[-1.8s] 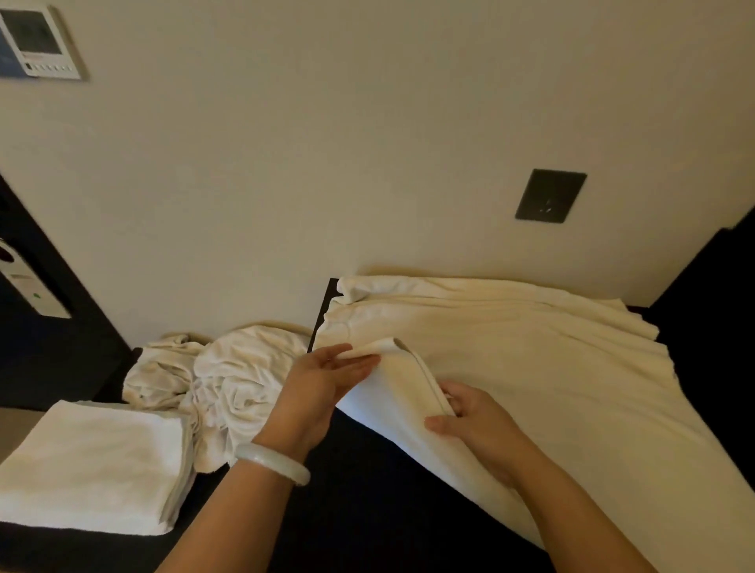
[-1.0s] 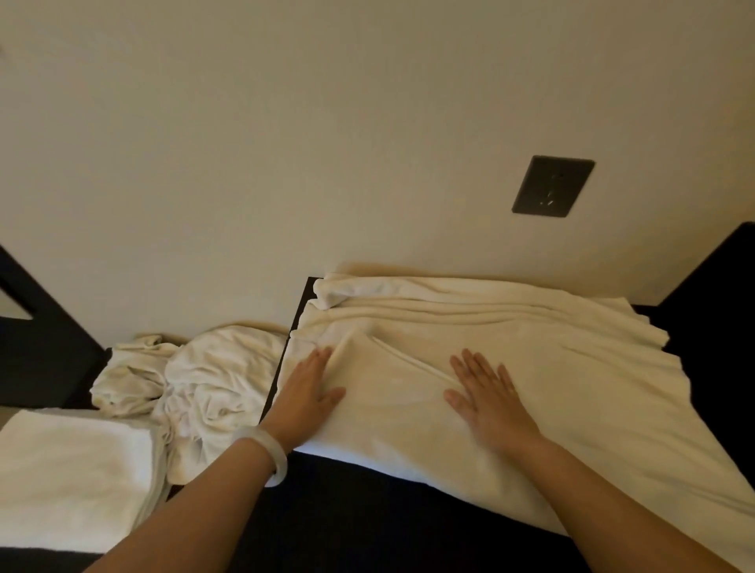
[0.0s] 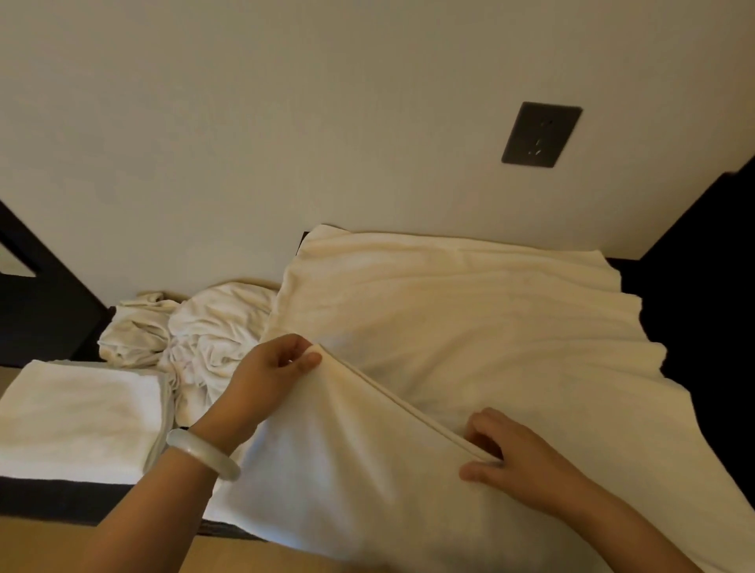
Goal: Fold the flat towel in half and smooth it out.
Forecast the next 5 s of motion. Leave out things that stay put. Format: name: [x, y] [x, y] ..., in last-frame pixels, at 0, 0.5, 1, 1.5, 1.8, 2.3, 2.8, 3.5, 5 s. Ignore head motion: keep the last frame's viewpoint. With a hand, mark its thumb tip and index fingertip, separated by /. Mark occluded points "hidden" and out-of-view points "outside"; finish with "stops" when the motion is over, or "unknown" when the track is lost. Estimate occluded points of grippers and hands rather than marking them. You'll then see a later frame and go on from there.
large white towel: [472, 396] [440, 343] [454, 338] [444, 381] [448, 389] [429, 365] [428, 350] [421, 319] [424, 306]
left hand: [318, 353]/[318, 365] [290, 200]/[294, 213] [346, 311]/[337, 278] [343, 386]/[335, 351] [317, 332]/[292, 318] [300, 275]/[294, 278] [307, 280]/[300, 291] [307, 250]/[296, 267] [285, 280]/[285, 277]
right hand: [459, 477]/[474, 458] [481, 255]/[483, 264] [421, 299]/[425, 271] [442, 351]/[431, 331] [459, 361]/[472, 347] [503, 306]/[497, 295] [460, 304]/[466, 295] [443, 270]/[459, 276] [353, 266]/[353, 240]

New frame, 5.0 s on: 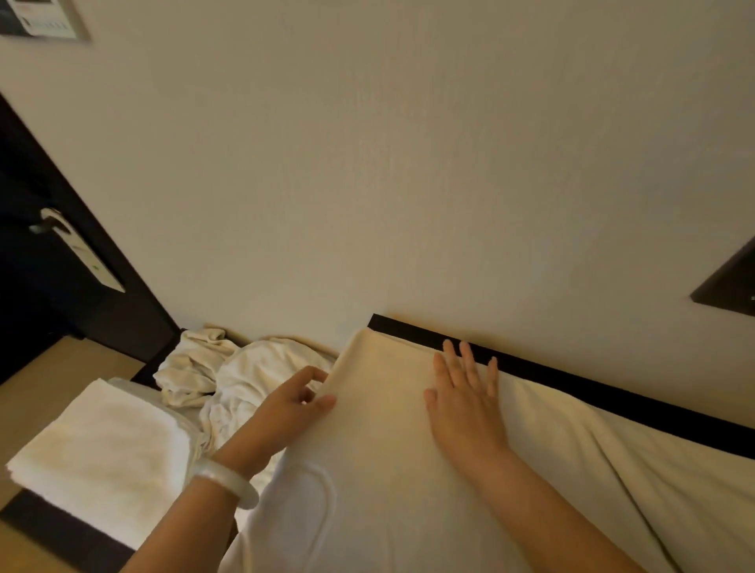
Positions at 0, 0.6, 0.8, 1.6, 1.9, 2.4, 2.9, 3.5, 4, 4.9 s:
large white towel: [519, 484] [425, 519] [413, 520] [483, 531] outside [517, 570] [502, 540] [540, 572] [514, 555] outside
left hand: [335, 392]/[336, 387] [263, 564]/[270, 551] [253, 564]/outside [356, 499]/[343, 438] [374, 509]/[364, 444] outside/[484, 513] outside outside/[588, 521] outside/[590, 525] outside/[587, 530]
right hand: [426, 384]/[432, 344] [370, 340]/[372, 339] [379, 320]/[381, 323] [362, 457]/[371, 407] [527, 469]/[540, 420] outside outside outside outside outside

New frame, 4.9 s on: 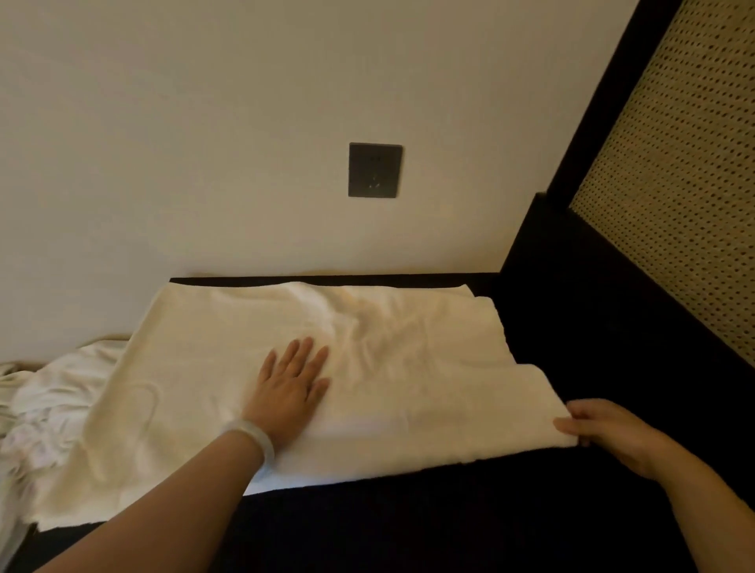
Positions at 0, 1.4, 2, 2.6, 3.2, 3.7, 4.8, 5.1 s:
large white towel: [319, 384] [330, 398] [339, 371] [336, 365] [337, 359] [348, 347] [340, 350] [339, 347]
left hand: [324, 377]/[325, 342] [338, 381]/[329, 345] [372, 322]/[371, 301] [356, 308]/[356, 302] [361, 304]/[358, 298] [387, 295]/[384, 293] [372, 303]/[373, 292] [375, 306]/[366, 301]
right hand: [553, 418]/[556, 429] [458, 379]/[456, 345] [462, 331]/[463, 323] [469, 325]/[479, 315] [477, 327]/[477, 314] [491, 298]/[491, 302] [473, 298]/[469, 294] [475, 291]/[467, 291]

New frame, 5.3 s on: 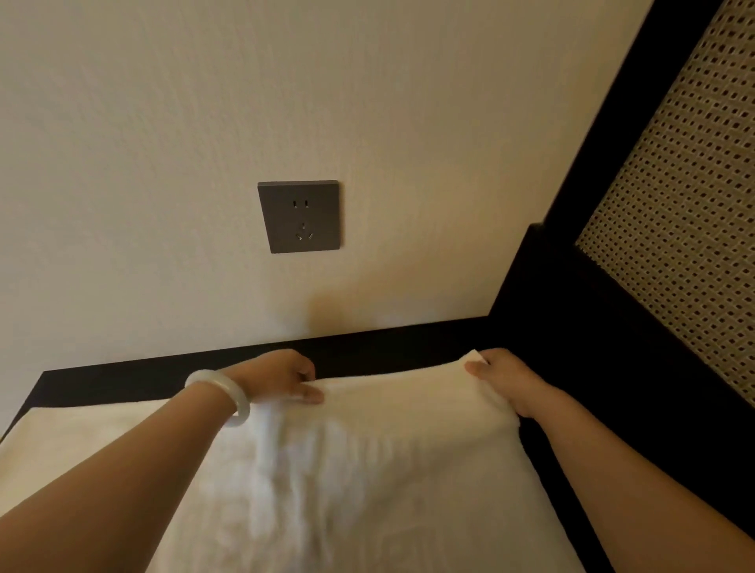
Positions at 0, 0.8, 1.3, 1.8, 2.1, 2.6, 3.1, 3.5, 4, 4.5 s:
large white towel: [271, 484] [269, 483] [274, 486] [314, 519] [314, 525] [313, 512] [309, 510] [316, 505] [320, 496] [320, 496]
left hand: [321, 395]/[302, 393] [301, 398]/[269, 391] [301, 390]/[291, 366] [424, 421]/[442, 388] [423, 421]/[441, 387] [422, 420]/[438, 387] [422, 420]/[441, 389] [423, 424]/[441, 389] [423, 422]/[440, 387] [470, 402]/[478, 365]
right hand: [468, 361]/[462, 369] [456, 360]/[465, 355] [425, 363]/[427, 336] outside/[599, 570] outside outside outside outside outside/[583, 536] [466, 557]/[499, 497]

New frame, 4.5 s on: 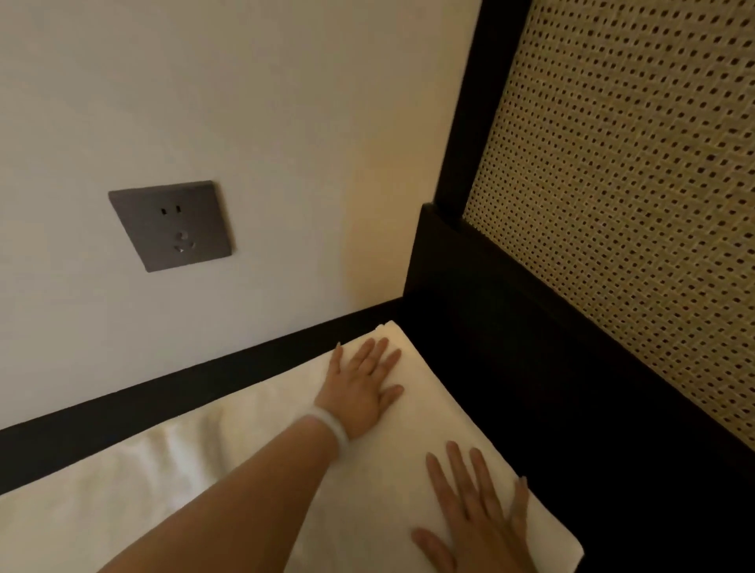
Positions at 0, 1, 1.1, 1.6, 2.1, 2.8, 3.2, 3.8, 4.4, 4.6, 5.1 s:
large white towel: [289, 502] [289, 502] [289, 502] [256, 517] [240, 525] outside outside outside outside outside outside
left hand: [396, 382]/[399, 346] [214, 495]/[197, 446] [160, 509]/[145, 459] outside outside [195, 543]/[180, 480] [251, 550]/[232, 484] outside outside outside outside
right hand: [413, 529]/[434, 464] [227, 438]/[226, 392] [194, 477]/[187, 426] [185, 492]/[172, 439] [180, 500]/[166, 446] [265, 476]/[266, 416] [268, 476]/[266, 420] [341, 569]/[344, 490] outside/[417, 506] outside outside

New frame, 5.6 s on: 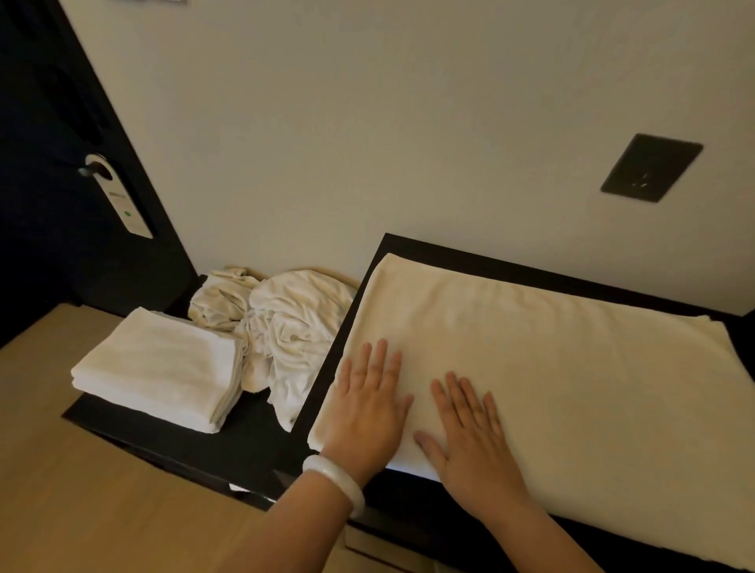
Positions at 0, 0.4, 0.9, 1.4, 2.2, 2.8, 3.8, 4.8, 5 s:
large white towel: [537, 402] [537, 402] [537, 402] [537, 402] [537, 402] [529, 393] [478, 388] [476, 385] [469, 380]
left hand: [410, 389]/[395, 343] [485, 383]/[472, 341] [519, 382]/[501, 342] [595, 367]/[585, 328] [594, 368]/[583, 331] [594, 368]/[586, 332] [548, 398]/[521, 383] [550, 313]/[520, 283] [551, 313]/[512, 294]
right hand: [420, 431]/[439, 375] [480, 393]/[483, 357] [715, 441]/[738, 408] [723, 423]/[745, 394] [675, 325]/[682, 306] outside [515, 326]/[538, 310] [581, 356]/[581, 330] [603, 319]/[610, 300]

